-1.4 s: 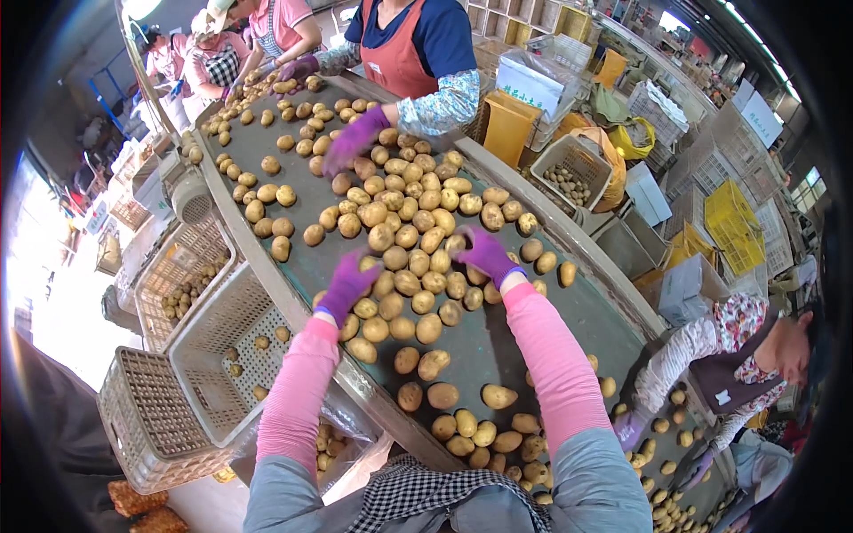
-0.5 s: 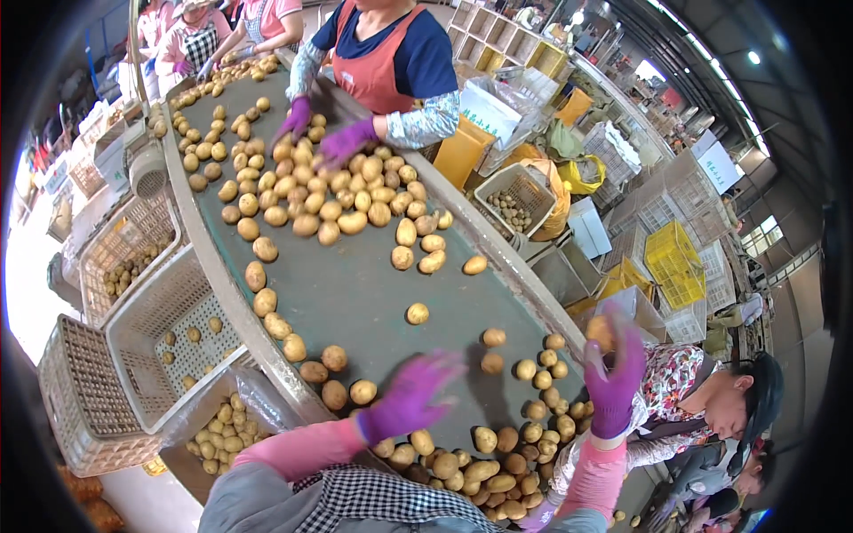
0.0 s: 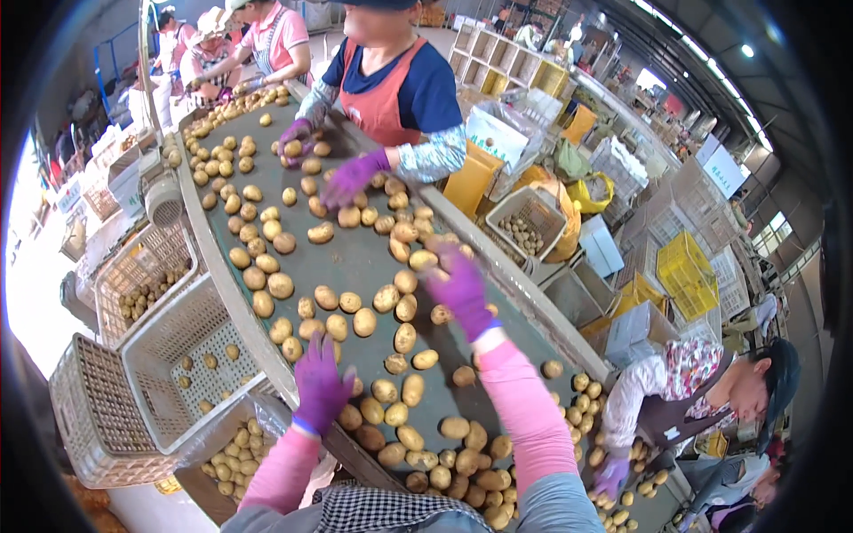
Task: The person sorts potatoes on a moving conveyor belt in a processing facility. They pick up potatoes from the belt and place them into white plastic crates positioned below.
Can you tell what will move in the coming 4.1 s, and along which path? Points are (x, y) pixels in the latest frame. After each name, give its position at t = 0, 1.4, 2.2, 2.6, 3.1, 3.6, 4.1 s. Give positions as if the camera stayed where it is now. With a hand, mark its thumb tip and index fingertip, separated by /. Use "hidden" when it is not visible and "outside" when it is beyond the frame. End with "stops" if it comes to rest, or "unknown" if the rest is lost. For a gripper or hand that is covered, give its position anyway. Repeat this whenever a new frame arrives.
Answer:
left hand: (352, 371)/(331, 337) (355, 371)/(347, 350) (468, 487)/(483, 472) (421, 346)/(411, 323) (489, 441)/(492, 416) (552, 488)/(556, 471) (554, 475)/(558, 460)
right hand: (431, 268)/(442, 251) (422, 508)/(429, 484) (529, 518)/(548, 501) (574, 462)/(592, 443) (555, 446)/(558, 431) outside/(631, 518) unknown

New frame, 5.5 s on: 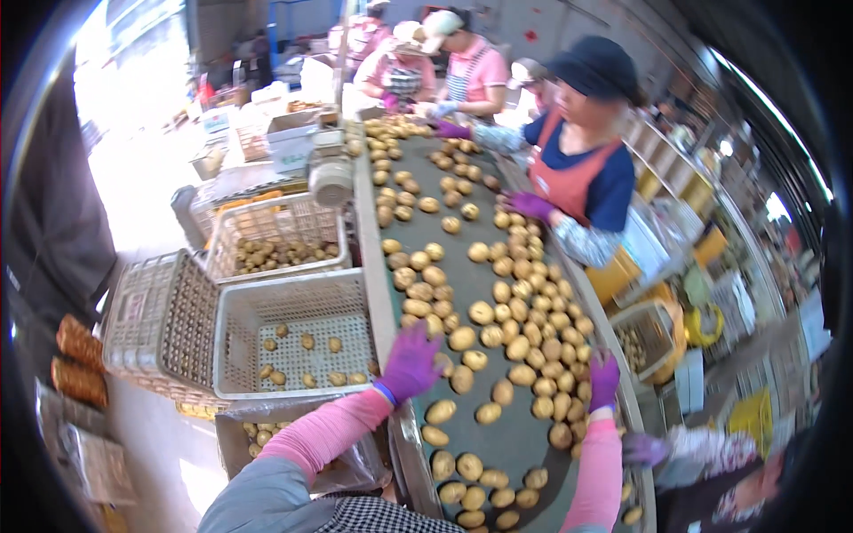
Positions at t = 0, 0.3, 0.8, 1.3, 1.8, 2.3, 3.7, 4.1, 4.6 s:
left hand: (442, 363)/(437, 335) (454, 368)/(448, 346) (469, 381)/(457, 364) outside (452, 403)/(450, 385) (460, 437)/(469, 408) (452, 485)/(468, 458) outside outside
right hand: (590, 356)/(597, 351) (556, 307)/(561, 310) (497, 358)/(492, 368) (554, 522)/(545, 520) outside/(546, 525) outside/(546, 529) outside outside outside

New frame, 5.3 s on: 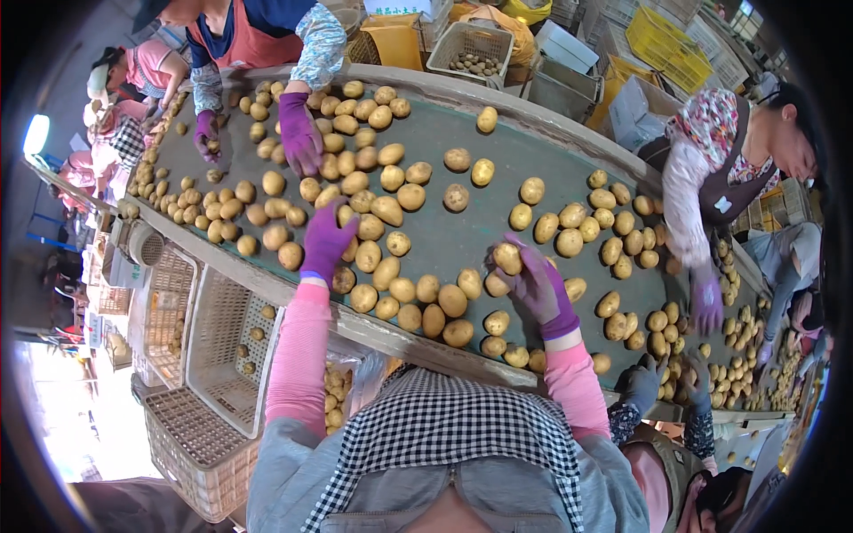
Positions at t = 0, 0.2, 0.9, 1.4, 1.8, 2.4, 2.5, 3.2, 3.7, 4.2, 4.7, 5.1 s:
yellow potato: (507, 259) (493, 269) hidden hidden hidden hidden hidden hidden hidden hidden hidden hidden
oval yellow potato: hidden hidden hidden (655, 275) (644, 259) (661, 282) (580, 353) hidden hidden hidden hidden hidden
left hand: (358, 217)/(345, 198) (394, 239)/(374, 217) (430, 273)/(417, 242) (504, 291)/(493, 259) (577, 340)/(577, 305) (599, 343)/(594, 312) (615, 350)/(611, 324) (549, 295)/(529, 275) (544, 225)/(524, 209) (596, 286)/(581, 263) (702, 362)/(708, 349) (603, 347)/(591, 340)
right hand: (514, 264)/(507, 233) (481, 231)/(473, 205) (485, 267)/(483, 251) (664, 270)/(646, 259) (663, 264)/(643, 251) (667, 303)/(645, 286) (623, 349)/(596, 323) (657, 372)/(656, 365) (683, 339)/(678, 323) (629, 299)/(622, 286) (760, 226)/(772, 201) (637, 265)/(645, 230)

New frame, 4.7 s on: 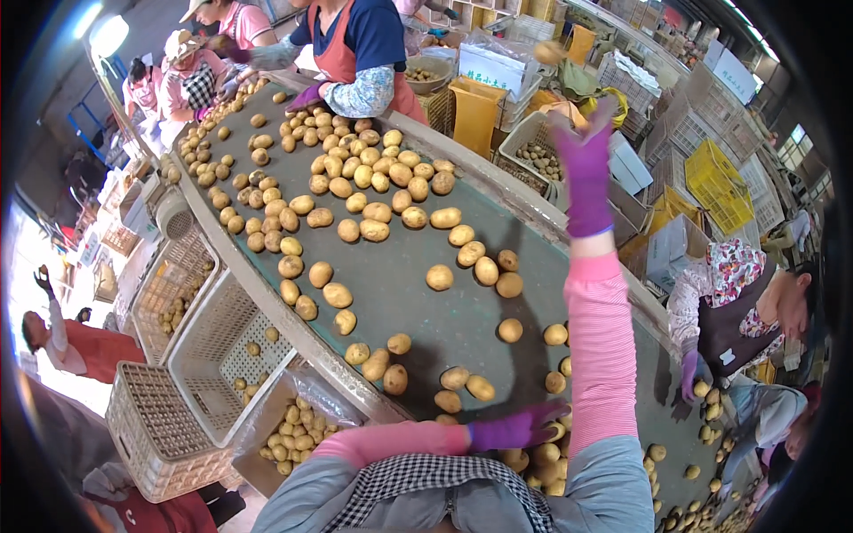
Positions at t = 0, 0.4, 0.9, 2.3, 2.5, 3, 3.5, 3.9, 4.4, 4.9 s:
left hand: (541, 416)/(554, 396) (356, 323)/(334, 301) (481, 409)/(476, 380) (461, 415)/(454, 392) (501, 432)/(494, 403) (437, 411)/(436, 389) (438, 416)/(433, 390) (521, 463)/(526, 448) (348, 321)/(332, 305) (407, 314)/(410, 293)
right hand: (540, 126)/(581, 102) (430, 252)/(450, 217) (481, 387)/(485, 379) (532, 435)/(534, 428) (585, 452)/(591, 447) (496, 440)/(507, 413) (565, 432)/(582, 410) (538, 458)/(557, 432) (570, 466)/(581, 443) (509, 474)/(517, 445)

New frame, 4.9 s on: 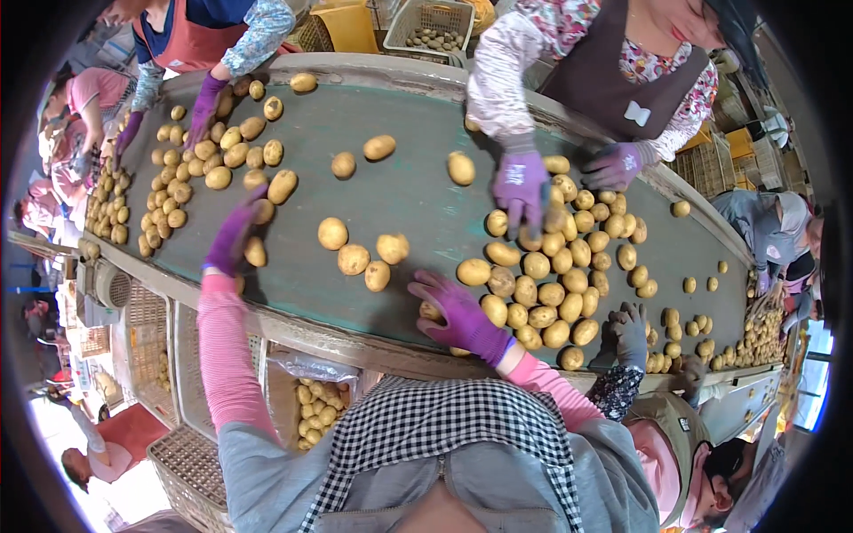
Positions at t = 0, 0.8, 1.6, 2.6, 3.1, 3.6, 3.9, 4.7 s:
large rough-skinned potato: hidden hidden hidden (445, 236) (428, 243) (395, 244) (186, 346) hidden
left hand: (255, 208)/(257, 189) (386, 314)/(380, 277) (341, 294)/(324, 270) (365, 304)/(347, 272) (353, 288)/(330, 268) (354, 280)/(320, 256) (351, 288)/(315, 255) (240, 210)/(232, 200)
right hand: (422, 324)/(409, 287) (516, 260)/(527, 233) (463, 253)/(437, 219) (452, 263)/(449, 198) (431, 267)/(418, 213) (369, 285)/(364, 230) (310, 338)/(283, 301) (455, 319)/(453, 284)

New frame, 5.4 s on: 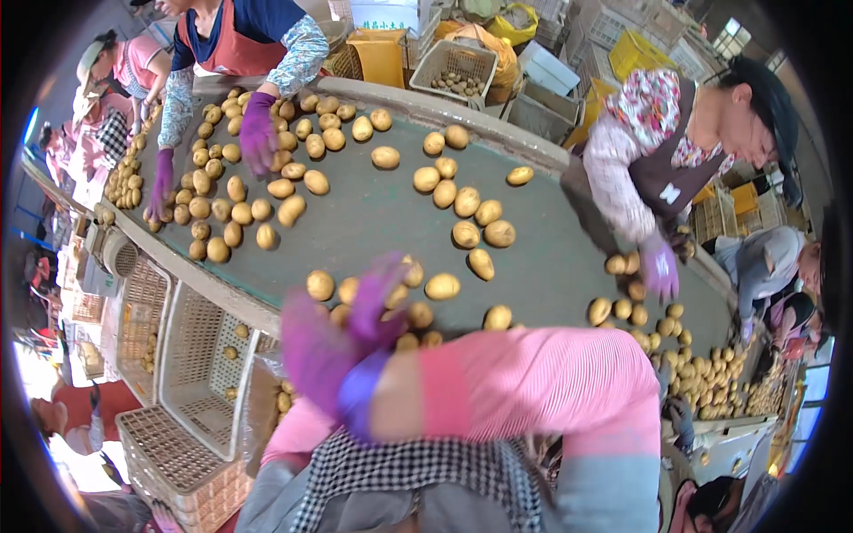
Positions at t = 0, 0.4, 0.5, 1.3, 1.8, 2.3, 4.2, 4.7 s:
left hand: (404, 297)/(403, 269) (335, 291)/(315, 264) (337, 289)/(317, 265) (340, 292)/(323, 265) (361, 313)/(351, 287) (314, 288)/(288, 268) (299, 207)/(286, 203) (410, 279)/(407, 245)
right hand: (318, 367)/(311, 351) (310, 473)/(295, 461) (311, 493)/(294, 482) (313, 525)/(292, 518) (377, 232)/(370, 205) (337, 190)/(324, 164) (433, 325)/(434, 298) (554, 289)/(572, 266)

